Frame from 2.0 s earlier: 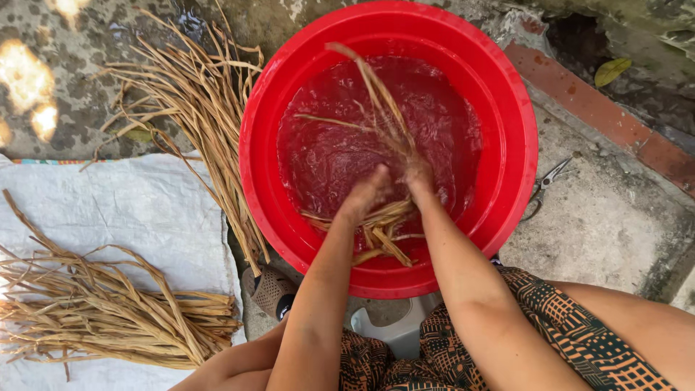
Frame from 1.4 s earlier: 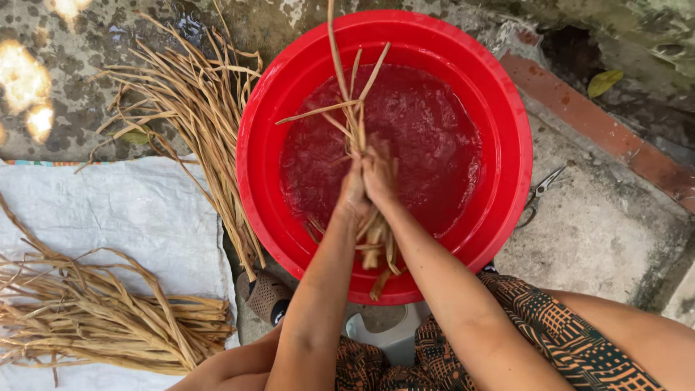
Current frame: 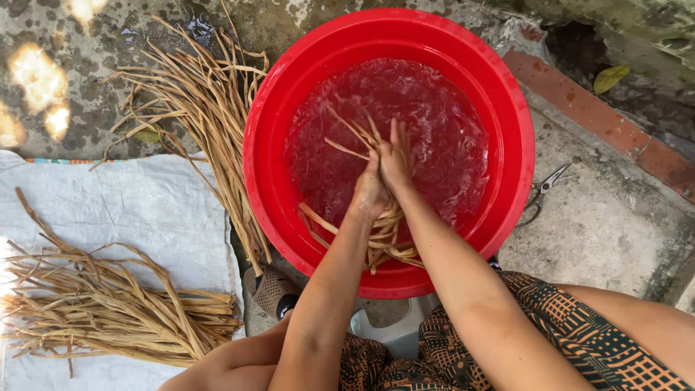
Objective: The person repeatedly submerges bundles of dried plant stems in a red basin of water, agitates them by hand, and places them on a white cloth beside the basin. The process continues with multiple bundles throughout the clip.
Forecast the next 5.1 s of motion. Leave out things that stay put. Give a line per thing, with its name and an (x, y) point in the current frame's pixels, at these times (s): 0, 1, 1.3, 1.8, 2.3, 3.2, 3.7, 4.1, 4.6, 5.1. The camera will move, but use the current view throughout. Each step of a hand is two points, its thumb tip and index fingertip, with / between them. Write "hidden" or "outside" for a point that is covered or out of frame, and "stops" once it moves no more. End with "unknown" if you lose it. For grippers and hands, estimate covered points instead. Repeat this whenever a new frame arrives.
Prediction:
bundle of dried plant stems: (382, 195) (364, 113) (357, 126) (366, 118) (366, 127) (365, 142) (358, 120) (364, 142) (371, 146) (370, 152)
left hand: (365, 148)/(384, 153) (321, 26)/(319, 28) (353, 154)/(328, 139) (374, 156)/(385, 156) (365, 225)/(368, 223) (378, 194)/(378, 201) (373, 166)/(358, 156) (378, 181)/(382, 178) (381, 176)/(375, 178) (381, 202)/(378, 203)
right hand: (377, 131)/(379, 126) (434, 113)/(423, 113) (386, 150)/(382, 152) (386, 145)/(377, 146) (427, 142)/(419, 149) (375, 203)/(381, 197) (377, 175)/(376, 172) (384, 191)/(378, 184) (370, 195)/(376, 182) (376, 218)/(373, 205)

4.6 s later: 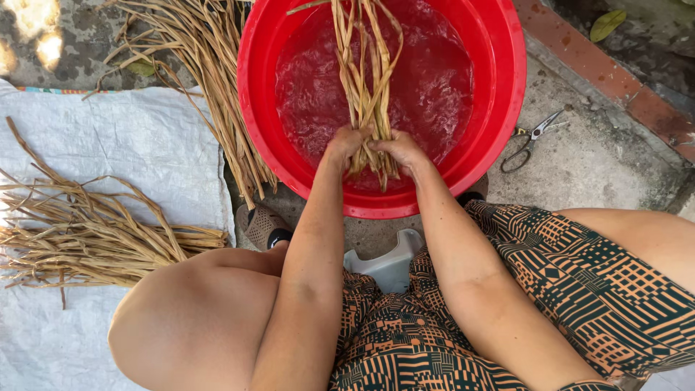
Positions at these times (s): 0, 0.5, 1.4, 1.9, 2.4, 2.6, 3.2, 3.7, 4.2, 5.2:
bundle of dried plant stems: (367, 92) (366, 100) (362, 95) (370, 72) (391, 77) (397, 105) (208, 178) outside (141, 262) hidden
left hand: (375, 123)/(369, 128) (375, 153)/(372, 155) (368, 146)/(371, 153) (374, 115)/(364, 118) (376, 136)/(364, 145) (381, 141)/(375, 152) unknown
right hand: (364, 142)/(371, 132) (369, 165)/(367, 155) (360, 158)/(358, 151) (366, 125)/(365, 128) (376, 168)/(380, 173) (354, 176)/(361, 181) (380, 73)/(372, 67) (362, 109)/(355, 108) (365, 130)/(359, 128) (366, 124)/(359, 123)

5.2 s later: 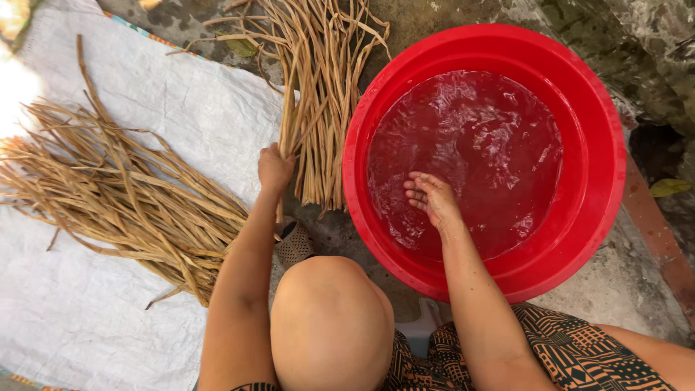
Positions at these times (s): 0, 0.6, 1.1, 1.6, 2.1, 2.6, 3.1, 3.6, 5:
bundle of dried plant stems: (289, 119) (136, 61) (418, 37) (437, 118) (437, 129) (428, 121) (435, 148) (432, 146) (409, 133)
left hand: (296, 154)/(289, 152) (166, 67)/(155, 45) (447, 46)/(421, 1) (416, 190)/(411, 187) (405, 158)/(408, 164) (408, 148)/(417, 158) (436, 181)/(422, 180) (437, 187)/(427, 189) (412, 143)/(414, 145)
right hand: (419, 178)/(411, 174) (406, 168)/(399, 162) (428, 159)/(420, 151) (429, 169)/(428, 166) (387, 164)/(392, 157) (405, 168)/(409, 149) (457, 180)/(447, 179) (433, 174)/(416, 183) (405, 157)/(406, 142)

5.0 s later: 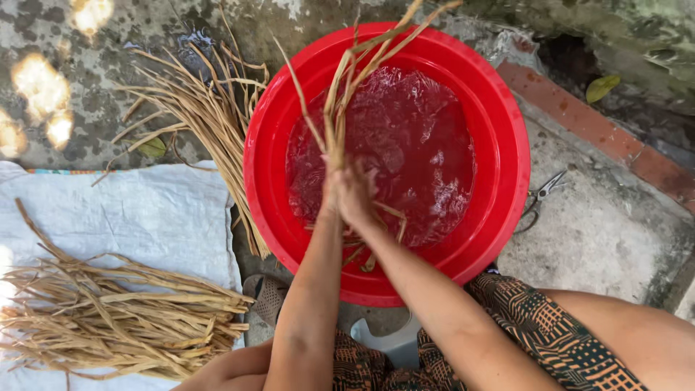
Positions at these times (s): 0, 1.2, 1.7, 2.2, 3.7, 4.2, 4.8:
bundle of dried plant stems: (339, 147) (343, 164) (349, 178) (349, 237) (384, 145) (373, 150) (333, 153)
left hand: (344, 155)/(352, 153) (346, 163)/(361, 152) (360, 164)/(373, 161) (413, 214)/(413, 221) (374, 171)/(372, 148) (369, 169)/(359, 151) (344, 165)/(340, 158)
right hand: (344, 170)/(341, 155) (348, 158)/(349, 146) (359, 164)/(351, 165) (355, 173)/(358, 164) (417, 116)/(417, 110) (400, 118)/(401, 116) (594, 30)/(581, 33)

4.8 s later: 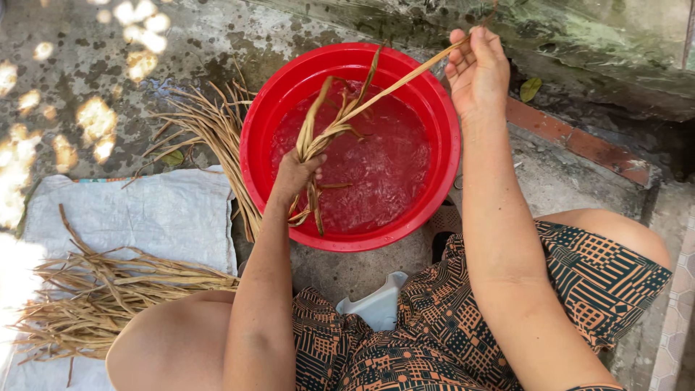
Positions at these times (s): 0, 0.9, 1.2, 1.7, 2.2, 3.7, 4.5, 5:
bundle of dried plant stems: (312, 141) (355, 130) (335, 142) (291, 147) (281, 148) (345, 139) (278, 122) (318, 175)
metal scissors: (494, 175) (494, 175) (494, 175) (494, 185) (495, 189) (463, 90) (489, 201) (491, 195)
left hand: (324, 158)/(321, 154) (377, 139)/(378, 137) (354, 144)/(355, 139) (305, 147)/(306, 142) (292, 146)/(294, 140) (361, 146)/(366, 138) (288, 113)/(282, 100) (344, 186)/(347, 188)
right hand: (484, 30)/(477, 33) (446, 34)/(435, 32) (499, 103)/(495, 101) (453, 193)/(477, 197) (469, 206)/(497, 209) (477, 118)/(449, 112) (474, 200)/(484, 206) (355, 170)/(356, 164)

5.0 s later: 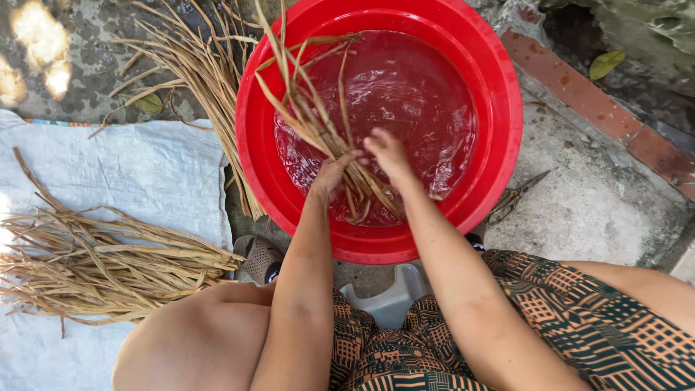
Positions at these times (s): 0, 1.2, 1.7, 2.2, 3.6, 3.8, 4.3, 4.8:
bundle of dried plant stems: (326, 136) (357, 138) (346, 136) (348, 126) outside outside (151, 283) hidden
left hand: (355, 153)/(357, 153) (369, 162)/(370, 172) (363, 155)/(362, 152) (350, 132)/(364, 140) (30, 168)/(36, 174) outside (189, 268)/(155, 291) (281, 171)/(254, 162)
right hand: (370, 138)/(372, 128) (365, 184)/(367, 181) (366, 175)/(377, 162) (352, 164)/(355, 147) (396, 109)/(387, 106) (388, 118)/(380, 116) (390, 140)/(385, 136) (381, 156)/(376, 153)

